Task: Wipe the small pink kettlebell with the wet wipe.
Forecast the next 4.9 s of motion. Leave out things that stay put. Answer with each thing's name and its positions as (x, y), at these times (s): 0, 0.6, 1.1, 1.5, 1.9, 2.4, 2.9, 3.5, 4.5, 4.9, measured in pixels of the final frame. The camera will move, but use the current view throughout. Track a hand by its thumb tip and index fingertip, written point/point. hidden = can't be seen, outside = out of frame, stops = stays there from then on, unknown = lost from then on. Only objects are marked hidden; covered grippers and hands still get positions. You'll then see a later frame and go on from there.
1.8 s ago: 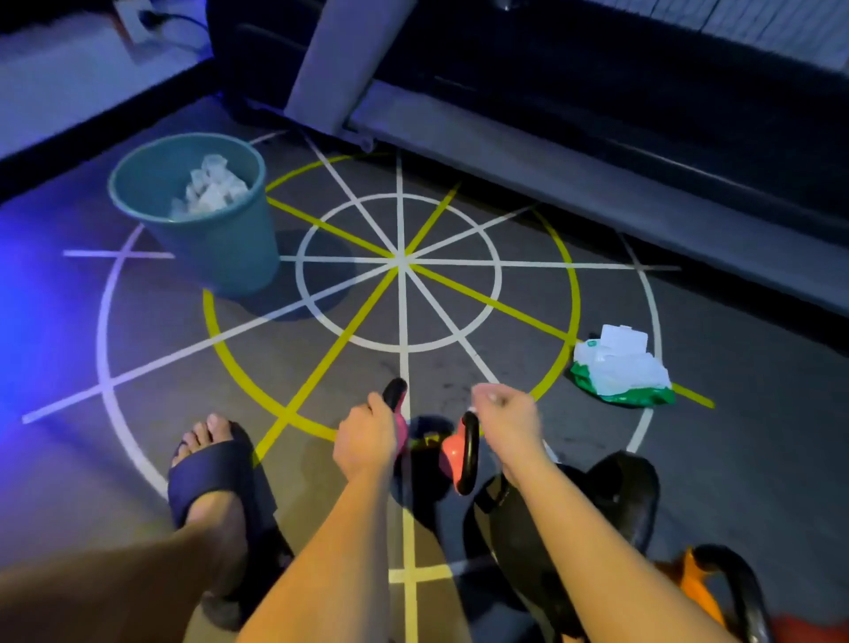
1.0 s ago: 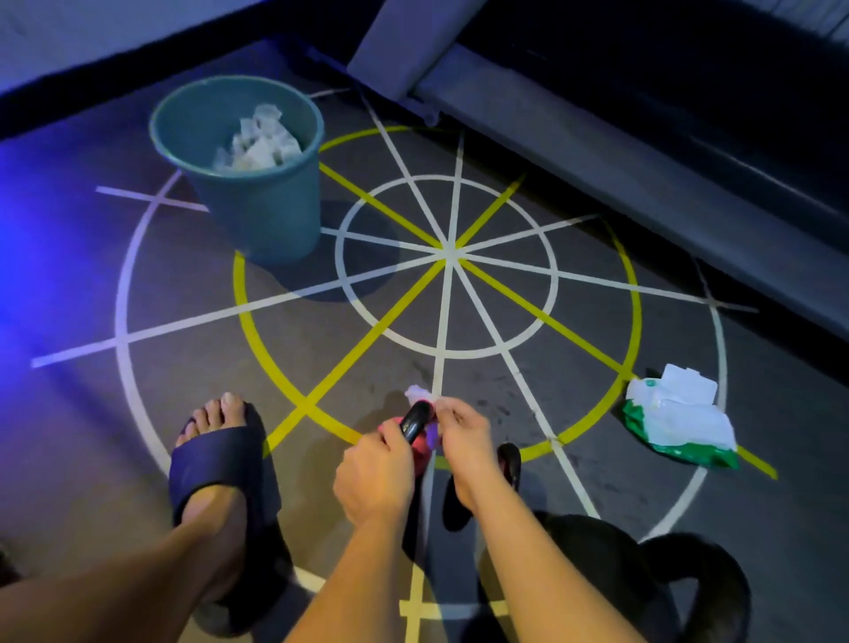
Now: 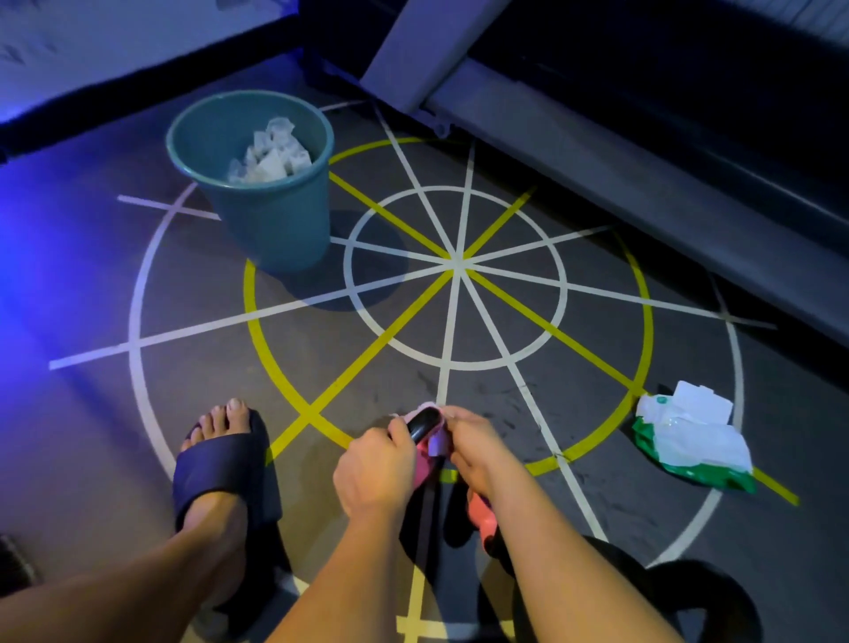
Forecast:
small pink kettlebell with black handle: (422, 441) (421, 440) (438, 423) (417, 446) (403, 460) (404, 460) (418, 438) (405, 451) (402, 461) (404, 435)
crumpled white wet wipe: (431, 415) (429, 405) (432, 398) (431, 402) (411, 410) (394, 419) (383, 418) (423, 421) (382, 419) (381, 411)
left hand: (390, 415)/(390, 446) (387, 416)/(388, 443) (401, 408)/(405, 430) (365, 431)/(384, 426) (371, 449)/(386, 439) (376, 451)/(388, 436) (373, 438)/(386, 426) (379, 417)/(390, 404) (344, 424)/(355, 417) (376, 428)/(387, 402)
right hand: (433, 423)/(421, 422) (447, 407)/(428, 401) (459, 412)/(432, 397) (458, 422)/(435, 396) (441, 456)/(411, 420) (424, 468)/(390, 434) (421, 497)/(373, 435) (455, 485)/(419, 419) (391, 458)/(370, 426) (396, 431)/(391, 394)

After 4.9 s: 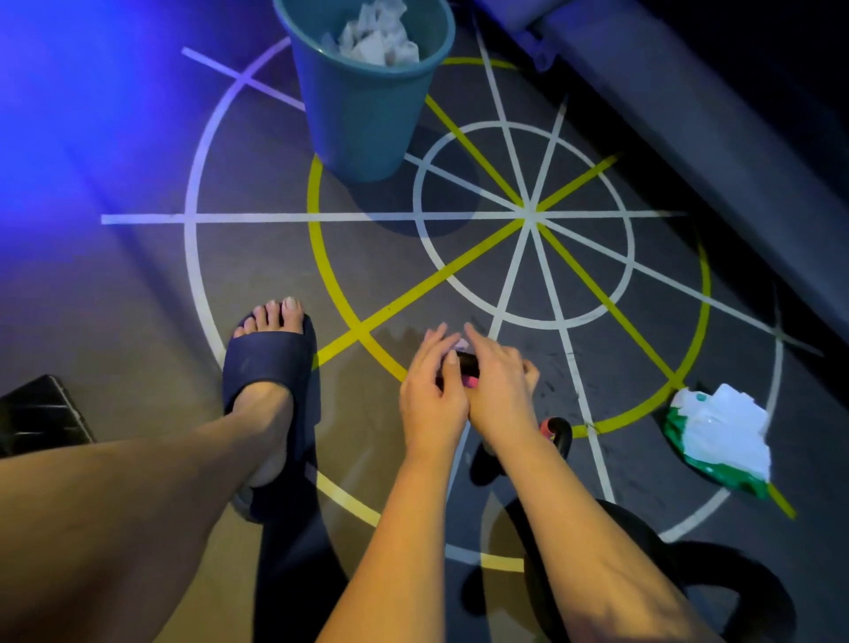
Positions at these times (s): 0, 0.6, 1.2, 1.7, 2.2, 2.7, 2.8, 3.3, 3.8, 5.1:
small pink kettlebell with black handle: (468, 373) (502, 378) (502, 379) (460, 372) (466, 371) (462, 370) (465, 369) (467, 371) (471, 371) (481, 378)
crumpled white wet wipe: (460, 343) (494, 342) (500, 355) (438, 328) (433, 342) (433, 343) (439, 337) (435, 341) (457, 329) (482, 341)
left hand: (452, 359)/(469, 336) (477, 394)/(493, 327) (486, 360)/(504, 335) (420, 335)/(421, 311) (431, 351)/(431, 336) (425, 346)/(437, 339) (434, 340)/(442, 332) (428, 352)/(440, 339) (445, 340)/(461, 318) (451, 333)/(458, 311)
right hand: (462, 366)/(462, 330) (517, 388)/(511, 358) (508, 379)/(516, 360) (476, 367)/(484, 350) (479, 371)/(486, 356) (479, 371)/(487, 356) (481, 370)/(489, 354) (483, 371)/(490, 355) (490, 374)/(496, 358) (493, 362)/(494, 341)

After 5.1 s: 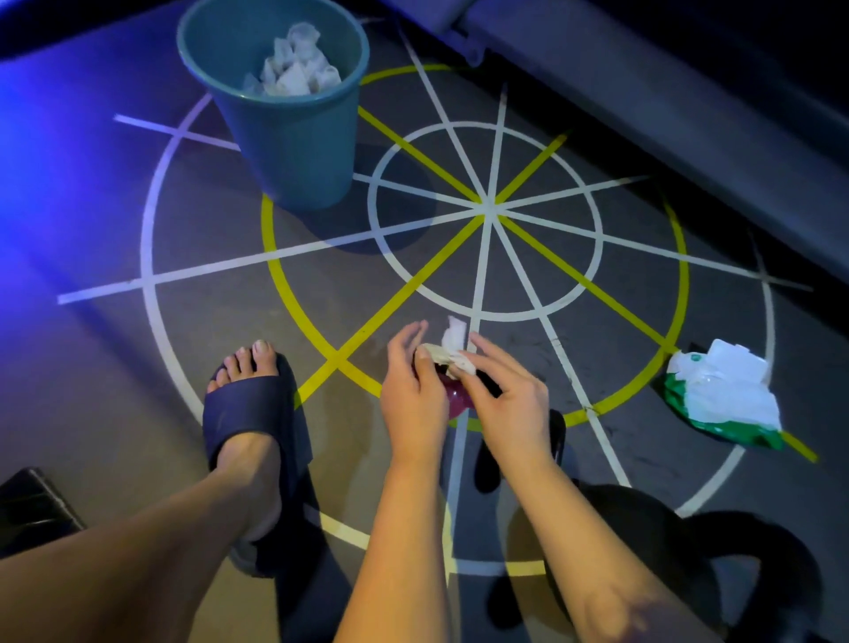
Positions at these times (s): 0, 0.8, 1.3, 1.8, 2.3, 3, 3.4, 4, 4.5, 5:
small pink kettlebell with black handle: (456, 387) (455, 399) (458, 391) (420, 359) (422, 368) (414, 402) (413, 410) (415, 412) (416, 412) (419, 395)
crumpled white wet wipe: (451, 350) (485, 389) (508, 399) (454, 383) (468, 376) (422, 428) (416, 435) (408, 428) (414, 430) (426, 442)
left hand: (418, 348)/(421, 324) (466, 372)/(462, 365) (452, 377)/(454, 355) (404, 353)/(399, 325) (405, 334)/(428, 329) (424, 368)/(446, 370) (421, 377)/(453, 374) (416, 378)/(456, 371) (416, 375)/(461, 364) (396, 345)/(434, 328)
right hand: (466, 369)/(463, 347) (498, 407)/(486, 384) (514, 415)/(505, 397) (466, 372)/(450, 361) (475, 363)/(453, 346) (442, 432)/(420, 429) (437, 437)/(415, 433) (436, 437)/(413, 433) (443, 445)/(432, 448) (440, 436)/(423, 418)

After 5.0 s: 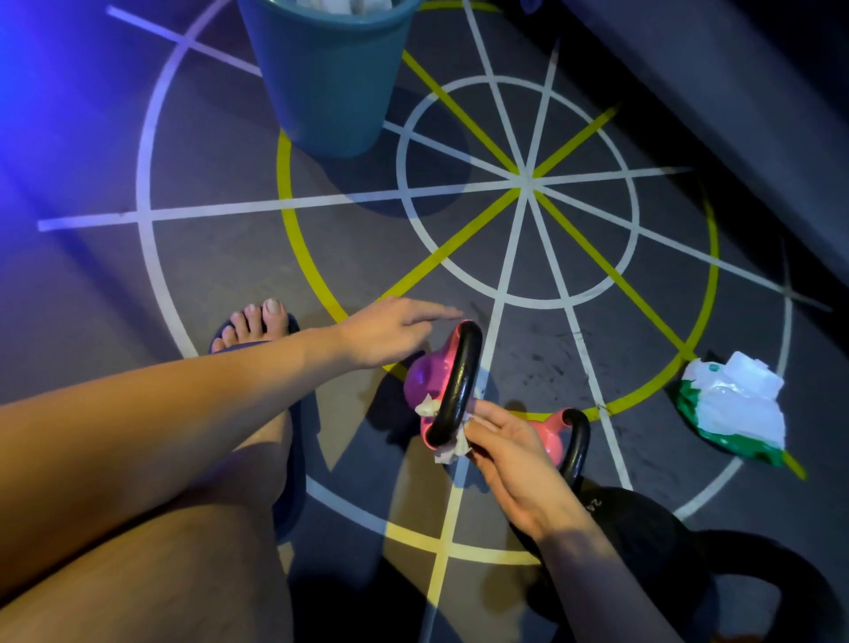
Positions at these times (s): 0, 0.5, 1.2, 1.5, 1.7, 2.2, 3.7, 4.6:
small pink kettlebell with black handle: (444, 382) (443, 383) (439, 382) (440, 389) (439, 394) (439, 392) (431, 404) (436, 394)
crumpled white wet wipe: (448, 432) (448, 431) (450, 417) (469, 393) (469, 414) (470, 387) (442, 376) (450, 362)
left hand: (427, 325)/(468, 312) (485, 341)/(478, 318) (482, 339)/(481, 332) (479, 371)/(474, 326) (475, 383)/(473, 334) (473, 381)/(468, 334) (457, 411)/(471, 348) (459, 392)/(473, 341)
right hand: (464, 427)/(448, 406) (461, 423)/(438, 416) (461, 403)/(438, 395) (470, 375)/(452, 364) (469, 402)/(447, 395) (469, 377)/(453, 366) (456, 373)/(448, 371) (472, 365)/(466, 356)

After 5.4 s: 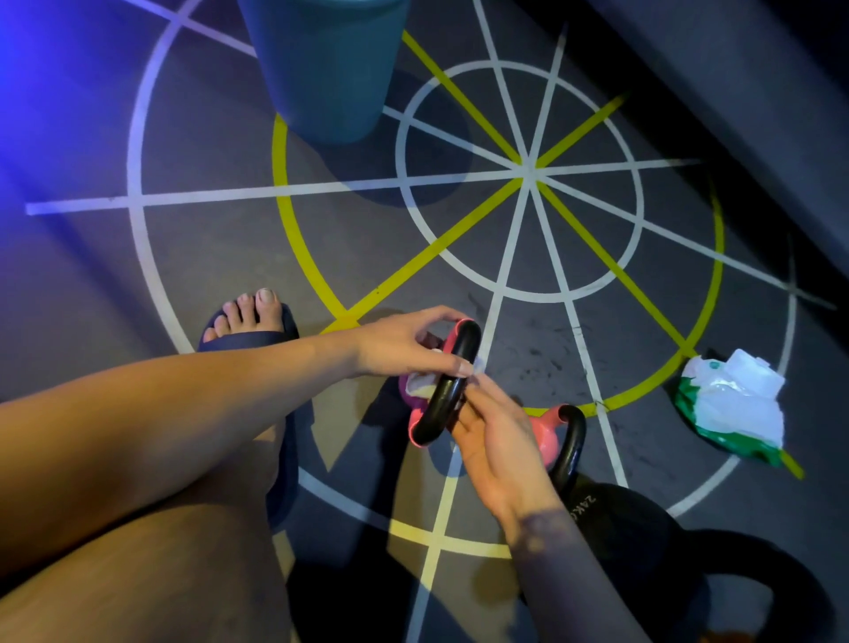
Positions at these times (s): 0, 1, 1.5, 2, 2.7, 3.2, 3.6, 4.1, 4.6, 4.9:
small pink kettlebell with black handle: (436, 383) (434, 374) (431, 370) (444, 359) (422, 331) (419, 330) (420, 331) (419, 336) (430, 340) (427, 348)
crumpled white wet wipe: (424, 386) (457, 410) (485, 394) (535, 359) (464, 333) (472, 322) (460, 329) (449, 329) (460, 341) (446, 336)
left hand: (477, 372)/(476, 329) (482, 355)/(475, 315) (462, 323)/(452, 332) (464, 308)/(425, 325) (413, 270)/(392, 306) (406, 272)/(385, 302) (409, 270)/(389, 304) (419, 274)/(402, 310) (440, 280)/(417, 312) (448, 280)/(428, 313)
right hand: (463, 391)/(448, 372) (455, 407)/(435, 394) (504, 380)/(483, 377) (559, 352)/(547, 357) (454, 364)/(450, 371) (440, 343)/(487, 319) (461, 343)/(472, 318) (436, 329)/(450, 326) (451, 355)/(463, 338) (448, 331)/(453, 316)

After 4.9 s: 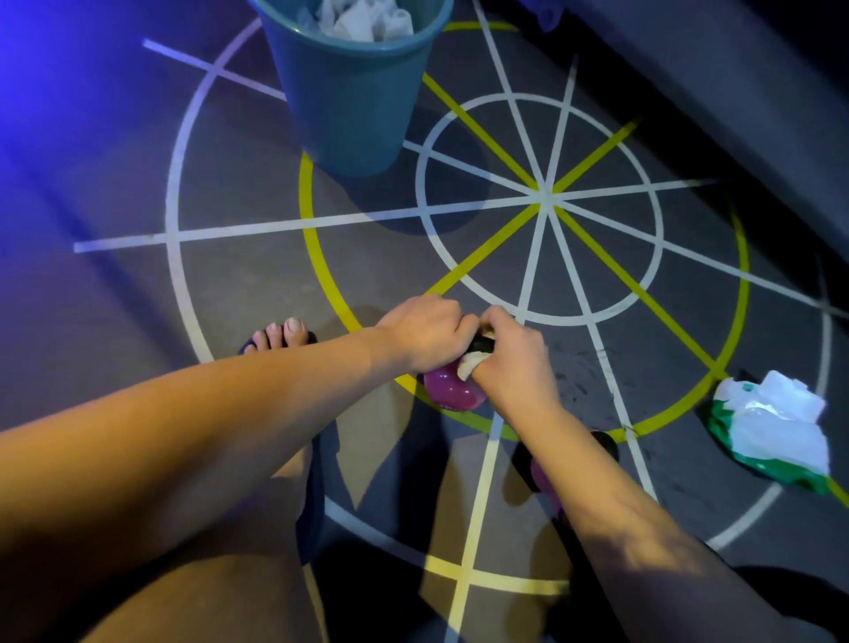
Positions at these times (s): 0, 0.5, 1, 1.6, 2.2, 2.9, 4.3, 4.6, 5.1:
small pink kettlebell with black handle: (454, 375) (460, 374) (457, 374) (453, 375) (456, 380) (441, 384) (456, 363) (482, 374) (478, 370)
crumpled white wet wipe: (472, 363) (498, 387) (491, 384) (485, 392) (495, 383) (448, 377) (437, 326) (452, 351) (450, 340)
left hand: (473, 307)/(455, 341) (471, 313)/(456, 342) (476, 316)/(461, 345) (470, 314)/(457, 336) (455, 319)/(452, 367) (452, 322)/(442, 353) (428, 338)/(437, 294) (445, 326)/(458, 338) (440, 345)/(465, 324)
right hand: (474, 358)/(479, 343) (469, 414)/(491, 337) (486, 377)/(495, 347) (470, 376)/(472, 355) (476, 388)/(490, 389) (446, 369)/(454, 365) (467, 355)/(465, 330) (518, 387)/(492, 357) (516, 381)/(499, 366)

